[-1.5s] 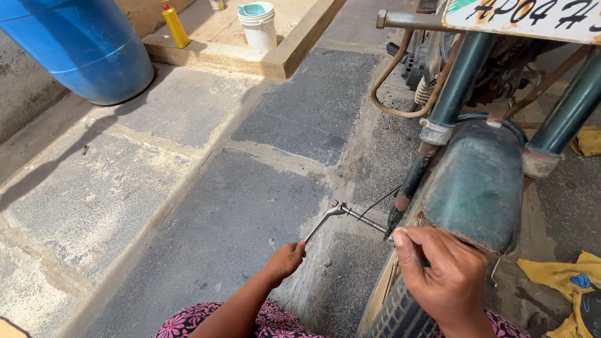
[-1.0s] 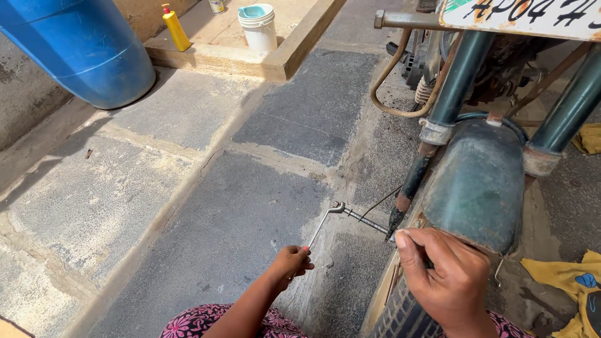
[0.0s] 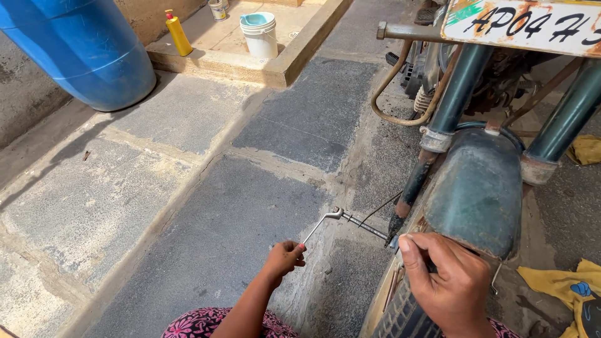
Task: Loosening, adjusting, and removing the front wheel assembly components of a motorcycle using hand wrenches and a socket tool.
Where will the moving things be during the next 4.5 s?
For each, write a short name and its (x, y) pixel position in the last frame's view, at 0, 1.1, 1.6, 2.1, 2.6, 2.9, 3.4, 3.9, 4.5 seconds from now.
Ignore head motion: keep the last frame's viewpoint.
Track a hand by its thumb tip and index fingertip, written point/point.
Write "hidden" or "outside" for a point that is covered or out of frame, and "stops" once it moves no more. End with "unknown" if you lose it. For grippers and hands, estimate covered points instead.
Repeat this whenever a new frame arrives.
left hand: (303, 245)/(303, 252) (302, 241)/(299, 246) (301, 240)/(297, 244) (304, 236)/(302, 250) (306, 234)/(299, 254) (309, 232)/(309, 247) (318, 225)/(323, 236) (319, 222)/(322, 232) (320, 222)/(323, 231)
right hand: (404, 238)/(410, 239) (409, 234)/(415, 235) (409, 234)/(415, 235) (407, 235)/(412, 235) (427, 247)/(432, 243) (454, 263)/(453, 262) (482, 276)/(477, 273) (475, 287)/(467, 284) (447, 300)/(445, 297)

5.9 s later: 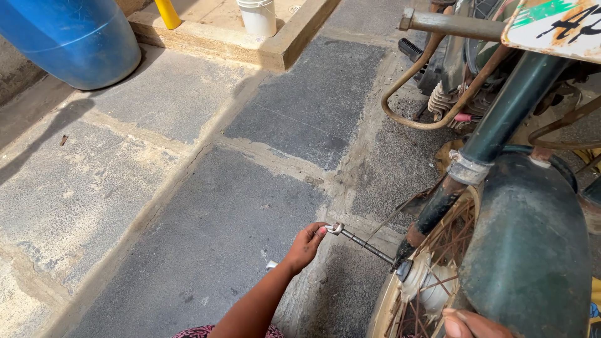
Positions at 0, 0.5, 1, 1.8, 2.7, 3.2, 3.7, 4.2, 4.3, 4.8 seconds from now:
silver double-ended ring wrench: (305, 244) (316, 251) (315, 246) (284, 234) (301, 254) (301, 243) (313, 262) (314, 244) stops
left hand: (325, 230)/(330, 229) (327, 233)/(332, 241) (331, 233)/(333, 232) (337, 222)/(324, 221) (325, 228)/(321, 243) (321, 226)/(321, 234) (354, 231)/(349, 220) (347, 232)/(353, 222) (347, 232)/(353, 223) (343, 233)/(348, 225)

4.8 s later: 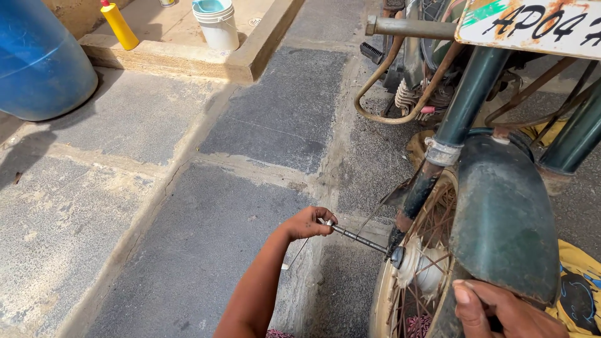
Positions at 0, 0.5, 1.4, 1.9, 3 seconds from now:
silver double-ended ring wrench: (304, 244) (282, 233) (256, 265) stops
left hand: (332, 232)/(336, 224) (298, 215)/(293, 211) (320, 221)/(321, 222) (335, 216)/(332, 220) (326, 216)/(319, 229)

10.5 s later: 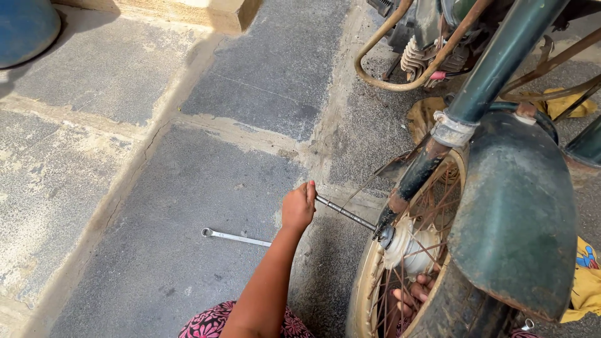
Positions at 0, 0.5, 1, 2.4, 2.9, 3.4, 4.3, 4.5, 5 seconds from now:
long steel axle bolt: (344, 212) (329, 206) stops
spoked motorcycle front wheel: hidden hidden hidden (372, 257) (376, 266) (387, 271) (400, 275) (394, 273) (379, 257)
left hand: (313, 182)/(311, 195) (385, 205)/(380, 184) (412, 199)/(396, 172) (355, 236)/(380, 247) (355, 226)/(386, 236) (365, 230)/(391, 238) (363, 236)/(364, 240) (359, 234)/(367, 241) (354, 233)/(391, 239)

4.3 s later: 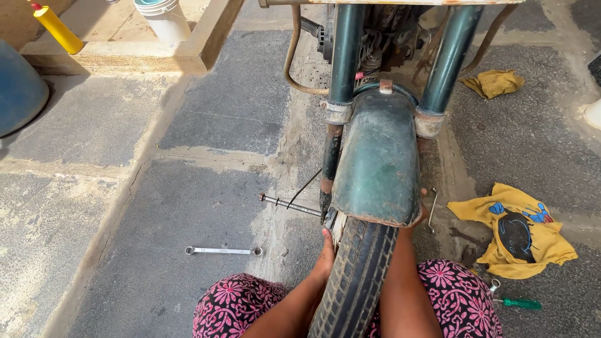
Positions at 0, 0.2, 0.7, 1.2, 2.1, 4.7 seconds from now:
spoked motorcycle front wheel: (362, 261) (357, 261) (346, 250) (373, 256) (347, 313) hidden
left hand: (325, 231)/(334, 238) (322, 230)/(337, 238) (318, 230)/(354, 231) (334, 244)/(332, 258) (237, 295)/(236, 277) (287, 221)/(291, 210)
right hand: (419, 174)/(412, 168) (412, 173)/(409, 166) (407, 184)/(404, 178) (416, 222)/(406, 222) (411, 328)/(362, 301) unknown

